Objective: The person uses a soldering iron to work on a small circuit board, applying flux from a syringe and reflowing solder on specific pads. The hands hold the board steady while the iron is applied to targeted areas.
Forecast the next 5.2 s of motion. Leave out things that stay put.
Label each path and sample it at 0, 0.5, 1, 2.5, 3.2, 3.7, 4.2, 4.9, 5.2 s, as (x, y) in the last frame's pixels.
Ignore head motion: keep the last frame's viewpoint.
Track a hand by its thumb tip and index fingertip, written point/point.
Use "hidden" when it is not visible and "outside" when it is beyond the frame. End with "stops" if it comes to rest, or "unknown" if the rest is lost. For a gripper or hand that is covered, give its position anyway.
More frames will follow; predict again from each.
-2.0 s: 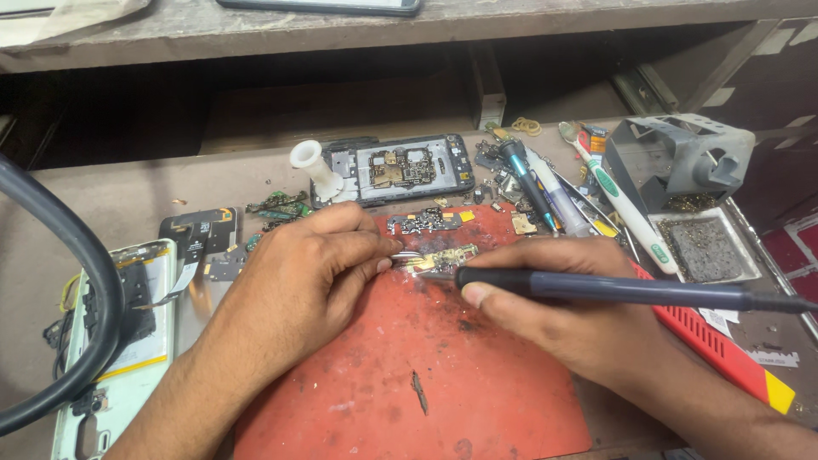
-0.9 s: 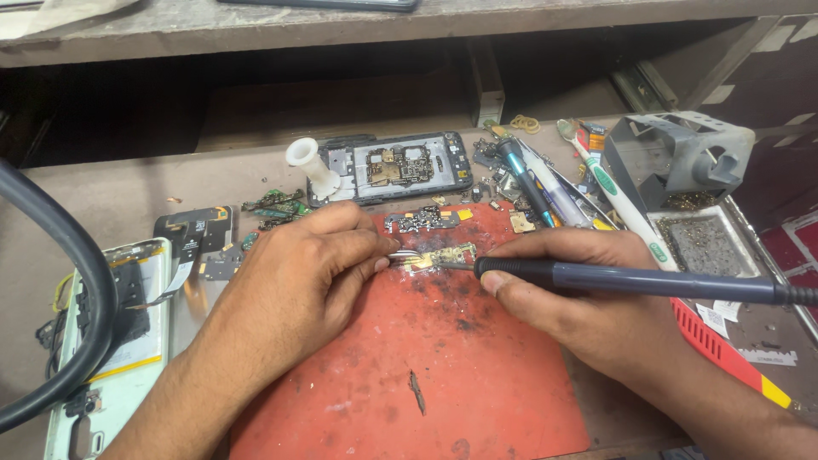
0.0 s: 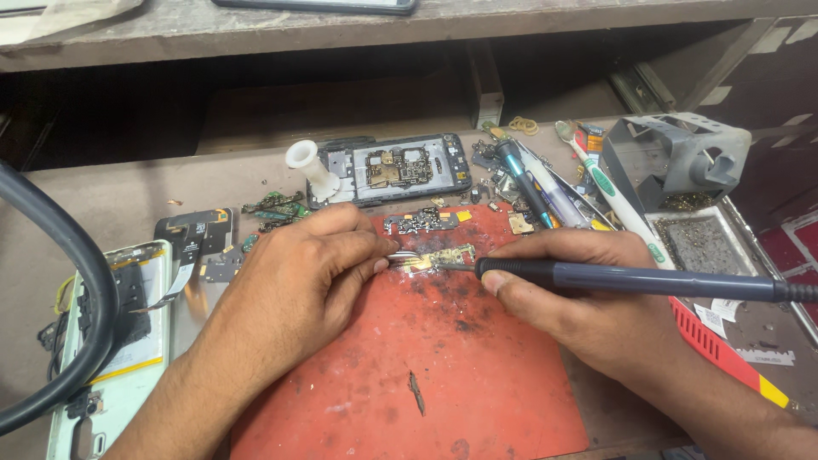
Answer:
blue-gray soldering iron: (613, 279) (614, 280) (616, 281) (621, 281) stops
right hand: (494, 284)/(494, 264) (498, 290)/(495, 273) (499, 291)/(498, 273) (503, 282)/(500, 264) (508, 283)/(502, 268) (505, 285)/(500, 268) (505, 286)/(500, 270) (511, 282)/(508, 266) (510, 279)/(507, 263)

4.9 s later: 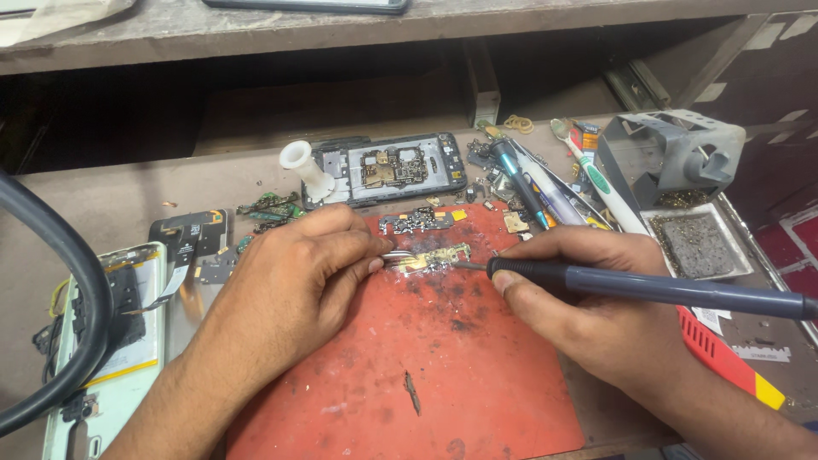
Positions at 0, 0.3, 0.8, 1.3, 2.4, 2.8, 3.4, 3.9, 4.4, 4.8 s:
blue-gray soldering iron: (624, 285) (623, 282) (623, 282) (625, 281) (628, 279) (637, 274) (632, 275) stops

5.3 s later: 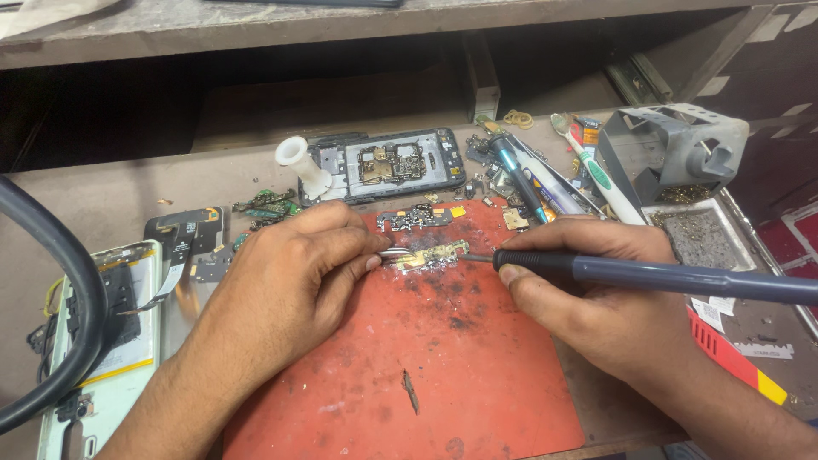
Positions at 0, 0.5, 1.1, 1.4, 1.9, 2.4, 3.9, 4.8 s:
metal tweezers: (391, 253) (391, 253) (390, 253) (390, 253) (390, 254) (390, 253) (396, 252) (433, 245)
left hand: (375, 263)/(377, 248) (376, 261)/(377, 249) (376, 261)/(377, 249) (374, 263)/(376, 248) (374, 262)/(379, 250) (375, 263)/(377, 250) (378, 265)/(385, 246) (406, 259)/(423, 238)
right hand: (514, 275)/(509, 252) (512, 271)/(509, 250) (510, 272)/(506, 248) (512, 273)/(509, 249) (510, 271)/(506, 250) (514, 274)/(511, 258) (522, 254)/(521, 236) (520, 255)/(520, 242)

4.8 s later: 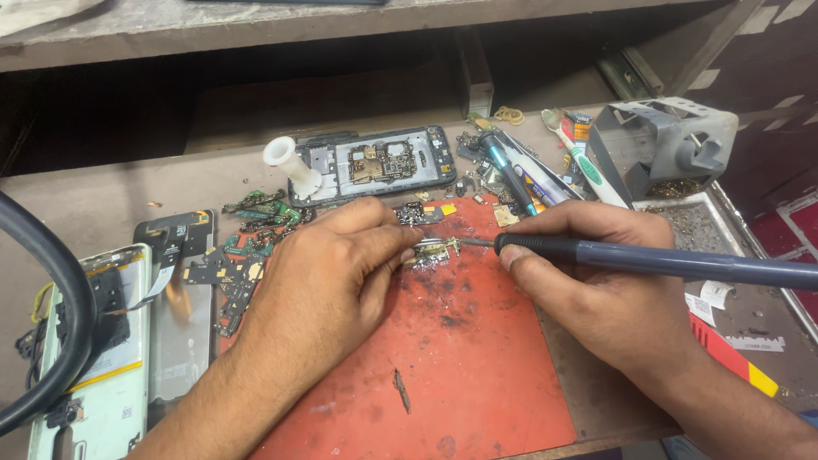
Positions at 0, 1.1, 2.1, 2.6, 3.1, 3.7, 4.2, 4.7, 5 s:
blue-gray soldering iron: (631, 258) (621, 281) (625, 278) (628, 279) (628, 275) (629, 275) (629, 273) (630, 271) (623, 271)
right hand: (513, 252)/(513, 239) (507, 270)/(506, 244) (510, 270)/(511, 248) (511, 272)/(512, 250) (511, 271)/(514, 253) (513, 272)/(513, 251) (513, 270)/(516, 252) (513, 269)/(513, 251) (505, 259)/(508, 236)

